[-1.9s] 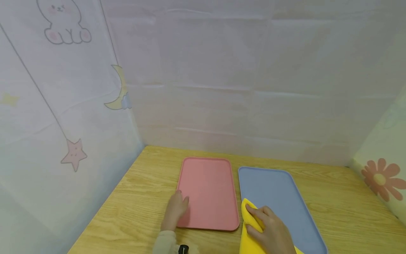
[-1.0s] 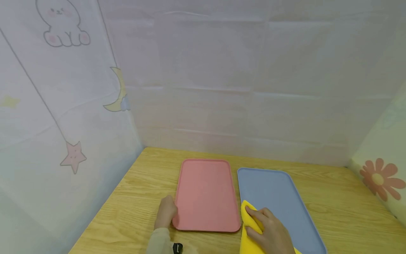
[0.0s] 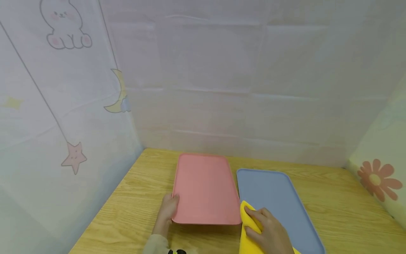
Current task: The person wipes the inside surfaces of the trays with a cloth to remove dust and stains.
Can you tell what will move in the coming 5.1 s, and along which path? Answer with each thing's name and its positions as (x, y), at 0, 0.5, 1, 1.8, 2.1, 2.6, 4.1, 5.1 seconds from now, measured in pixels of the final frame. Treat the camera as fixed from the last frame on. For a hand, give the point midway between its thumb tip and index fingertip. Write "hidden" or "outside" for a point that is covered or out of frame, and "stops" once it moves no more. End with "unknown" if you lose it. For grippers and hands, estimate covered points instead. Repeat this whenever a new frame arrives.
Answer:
pink tray: (206, 188) (214, 186) (227, 193) (264, 202) (269, 204) (274, 207) (250, 200) (249, 200)
yellow cloth with black trim: (255, 236) (253, 234) (251, 216) (242, 187) (244, 182) (252, 178) (272, 181) (270, 186)
left hand: (183, 196) (191, 197) (204, 202) (229, 213) (230, 219) (232, 223) (219, 215) (220, 215)
right hand: (249, 220) (249, 214) (248, 188) (241, 159) (246, 155) (254, 150) (276, 156) (279, 161)

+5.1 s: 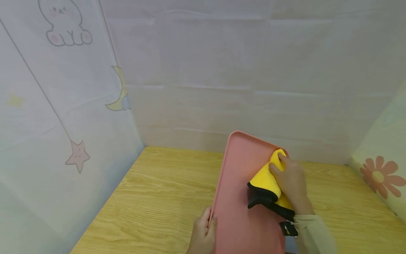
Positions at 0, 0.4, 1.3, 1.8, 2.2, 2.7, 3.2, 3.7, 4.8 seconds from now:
pink tray: (252, 198) (254, 199) (263, 201) (263, 201) (263, 201) (253, 197) (248, 193) (244, 191) (242, 192)
yellow cloth with black trim: (273, 184) (263, 183) (245, 183) (245, 184) (247, 185) (256, 185) (264, 186) (271, 188) (260, 192)
left hand: (223, 213) (225, 214) (231, 217) (231, 216) (230, 216) (224, 214) (219, 212) stops
right hand: (281, 159) (269, 157) (247, 156) (247, 157) (248, 159) (257, 159) (269, 161) (277, 163) (267, 165)

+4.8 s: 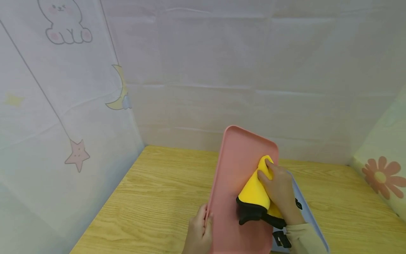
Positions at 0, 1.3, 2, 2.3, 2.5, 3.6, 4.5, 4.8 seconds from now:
pink tray: (244, 193) (250, 195) (249, 194) (244, 192) (240, 191) (235, 186) (237, 187) (238, 189)
yellow cloth with black trim: (261, 193) (233, 202) (239, 202) (243, 201) (247, 200) (259, 199) (237, 206) (234, 208)
left hand: (218, 211) (229, 216) (222, 210) (218, 207) (216, 206) (212, 205) (214, 205) (215, 206)
right hand: (268, 165) (232, 169) (235, 172) (241, 172) (245, 172) (262, 174) (238, 176) (230, 177)

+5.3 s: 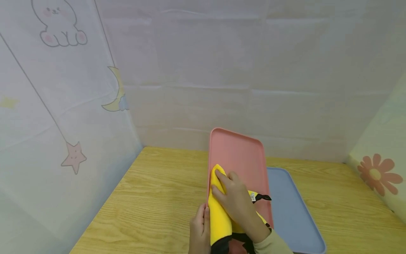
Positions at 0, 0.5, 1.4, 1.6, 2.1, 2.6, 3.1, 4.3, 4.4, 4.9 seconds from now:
pink tray: (239, 190) (239, 191) (226, 186) (224, 185) (223, 184) (222, 184) (224, 184) (224, 185) (224, 184) (220, 181)
yellow cloth with black trim: (227, 211) (227, 212) (245, 212) (250, 210) (256, 208) (247, 212) (231, 218) (219, 222) (219, 222) (228, 221)
left hand: (215, 207) (215, 207) (203, 203) (202, 202) (202, 203) (202, 202) (205, 202) (203, 203) (203, 202) (200, 203)
right hand: (218, 179) (216, 182) (235, 187) (242, 186) (250, 185) (243, 186) (225, 190) (203, 198) (204, 199) (217, 197)

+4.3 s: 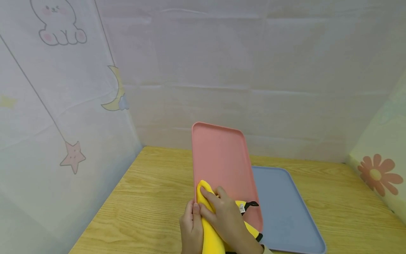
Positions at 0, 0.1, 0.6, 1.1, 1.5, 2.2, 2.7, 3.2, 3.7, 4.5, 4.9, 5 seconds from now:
pink tray: (225, 185) (224, 184) (220, 182) (217, 180) (217, 180) (219, 181) stops
yellow cloth with black trim: (219, 223) (219, 222) (228, 222) (240, 217) (252, 214) (244, 219) (226, 224) (217, 228) (216, 228) (225, 230) (231, 230) (233, 230)
right hand: (204, 198) (204, 199) (217, 197) (232, 192) (245, 191) (240, 191) (220, 197) (204, 204) (200, 209) (201, 224) (213, 222) (216, 221)

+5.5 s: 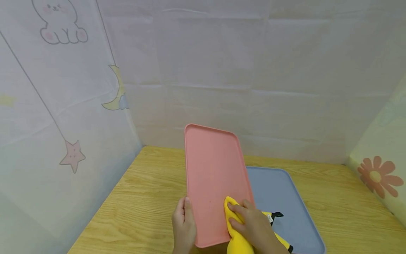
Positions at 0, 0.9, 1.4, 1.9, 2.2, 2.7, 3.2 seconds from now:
pink tray: (218, 183) (222, 183) (233, 191) (238, 194) (242, 196) (250, 199) (253, 199)
yellow cloth with black trim: (246, 231) (258, 230) (260, 224) (258, 225) stops
left hand: (195, 200) (202, 196) (213, 196) (219, 199) (223, 201) (230, 201) (233, 202)
right hand: (233, 214) (253, 205) (260, 196) (257, 198) (256, 200) (255, 200) (252, 201)

